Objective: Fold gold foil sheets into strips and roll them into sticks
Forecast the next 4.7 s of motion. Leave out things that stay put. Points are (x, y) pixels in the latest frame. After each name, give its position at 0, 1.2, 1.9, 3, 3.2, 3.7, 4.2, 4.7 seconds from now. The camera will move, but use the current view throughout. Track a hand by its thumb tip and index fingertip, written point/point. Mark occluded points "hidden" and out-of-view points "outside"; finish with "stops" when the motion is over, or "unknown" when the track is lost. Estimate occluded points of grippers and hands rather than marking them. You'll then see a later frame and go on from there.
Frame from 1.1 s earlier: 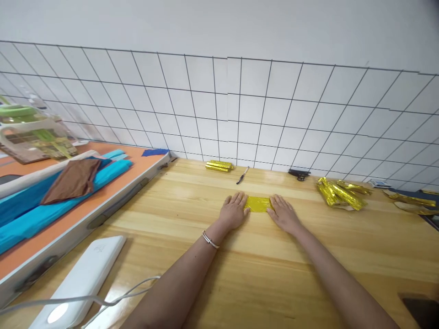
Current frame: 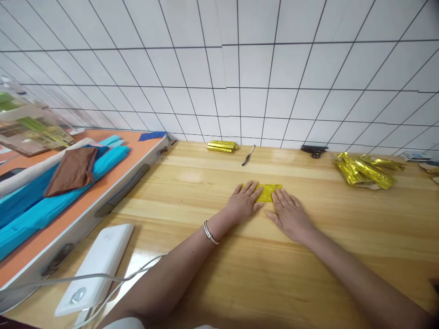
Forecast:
left hand: (262, 202)/(263, 186) (250, 197)/(247, 179) (247, 198)/(247, 178) (241, 203)/(246, 204) (242, 203)/(246, 204) (244, 203)/(247, 203) (244, 195)/(241, 200) (243, 195)/(240, 200)
right hand: (269, 213)/(273, 194) (276, 197)/(280, 180) (278, 195)/(280, 191) (284, 209)/(279, 207) (284, 208)/(280, 207) (283, 205)/(281, 206) (281, 199)/(283, 205) (280, 198)/(283, 202)

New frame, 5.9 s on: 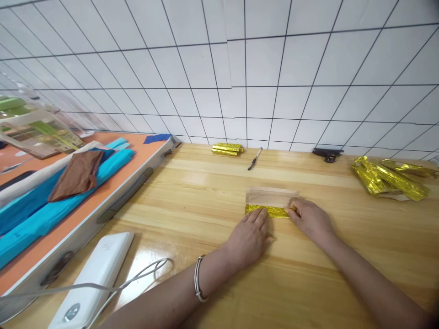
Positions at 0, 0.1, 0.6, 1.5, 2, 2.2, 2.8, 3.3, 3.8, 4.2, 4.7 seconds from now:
gold foil sheet with tan backing: (270, 203) (269, 204) (269, 204) (270, 204) (269, 203) (270, 203) (271, 206) (270, 209) (273, 215) stops
left hand: (274, 239)/(271, 218) (274, 239)/(271, 216) (276, 239)/(275, 216) (278, 239)/(278, 217) (280, 245)/(278, 218) (280, 246)/(277, 218) (280, 245)/(279, 219) (277, 246)/(277, 219) (254, 245)/(260, 223) (254, 229)/(257, 220) (250, 224)/(255, 220)
right hand: (291, 210)/(294, 213) (291, 210)/(295, 213) (292, 211)/(295, 212) (291, 207)/(296, 210) (292, 208)/(296, 210) (292, 208)/(297, 211) (294, 210)/(291, 208) (289, 235)/(284, 218) (295, 236)/(289, 222) (301, 234)/(291, 224) (299, 217)/(301, 196)

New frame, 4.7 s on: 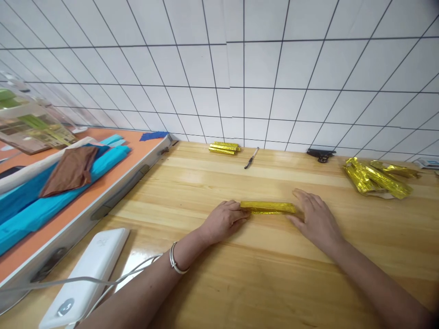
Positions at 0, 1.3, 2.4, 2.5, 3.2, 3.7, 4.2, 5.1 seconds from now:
gold foil sheet with tan backing: (269, 208) (263, 203) (265, 203) (265, 202) (261, 202) (258, 211) (255, 212) (254, 218)
left hand: (245, 220)/(251, 217) (248, 198)/(251, 196) (251, 204)/(258, 200) (251, 205)/(258, 201) (272, 241)/(275, 231) (250, 230)/(255, 208) (244, 227)/(248, 209) (239, 225)/(244, 215)
right hand: (293, 213)/(294, 193) (285, 203)/(278, 200) (281, 203)/(276, 200) (281, 203)/(277, 199) (276, 214)/(270, 203) (274, 208)/(266, 199) (271, 225)/(264, 211) (273, 223)/(267, 212)

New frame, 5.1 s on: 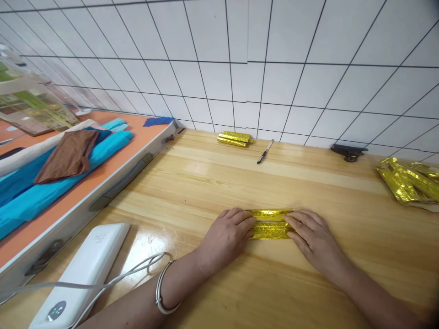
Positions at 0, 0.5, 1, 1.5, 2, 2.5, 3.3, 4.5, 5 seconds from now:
gold foil sheet with tan backing: (270, 225) (270, 226) (272, 225) (273, 225) (274, 226) (277, 227) (276, 228) (280, 227) (282, 228)
left hand: (252, 232)/(259, 220) (254, 232)/(261, 224) (255, 235)/(264, 222) (261, 255)/(263, 224) (269, 284)/(263, 226) unknown
right hand: (292, 232)/(285, 218) (294, 234)/(284, 224) (292, 234)/(281, 219) (290, 238)/(281, 225) (290, 243)/(281, 227) (278, 264)/(273, 231) (275, 270)/(282, 233) (274, 267)/(288, 232) (275, 268)/(289, 235)

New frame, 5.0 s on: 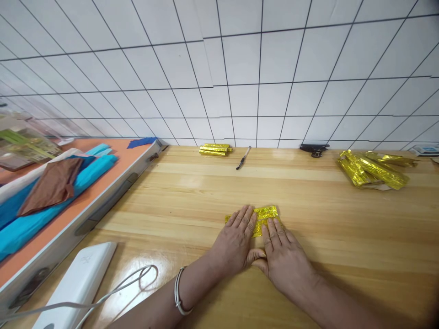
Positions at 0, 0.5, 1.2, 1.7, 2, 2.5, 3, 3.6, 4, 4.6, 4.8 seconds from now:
gold foil sheet with tan backing: (257, 222) (253, 220) (244, 224) (252, 204) (252, 204) (251, 204) (256, 203) (261, 203) stops
left hand: (265, 256)/(259, 216) (260, 252)/(261, 216) (229, 275)/(222, 226) (242, 238)/(243, 208) (235, 209)/(241, 196) (242, 210)/(245, 196) (255, 226)/(253, 199) stops
right hand: (253, 258)/(265, 227) (244, 243)/(250, 212) (251, 242)/(256, 211) (258, 217)/(263, 193) (258, 217)/(263, 193) (258, 217)/(263, 194) (259, 212)/(266, 192) (270, 211)/(275, 190) (257, 232)/(257, 204) (240, 212)/(247, 191) (247, 211)/(252, 192)

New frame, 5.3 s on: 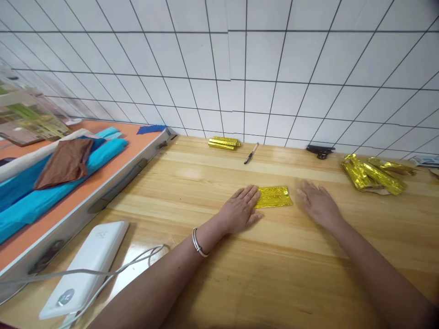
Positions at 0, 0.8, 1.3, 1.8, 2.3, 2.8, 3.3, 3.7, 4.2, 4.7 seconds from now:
right hand: (297, 192)/(299, 180) (261, 209)/(254, 189) (265, 186)/(259, 172) (258, 179)/(256, 163) (258, 179)/(256, 164) (260, 180)/(256, 167) (272, 215)/(267, 191) (279, 220)/(269, 204) (279, 222)/(264, 219) (279, 221)/(268, 219)

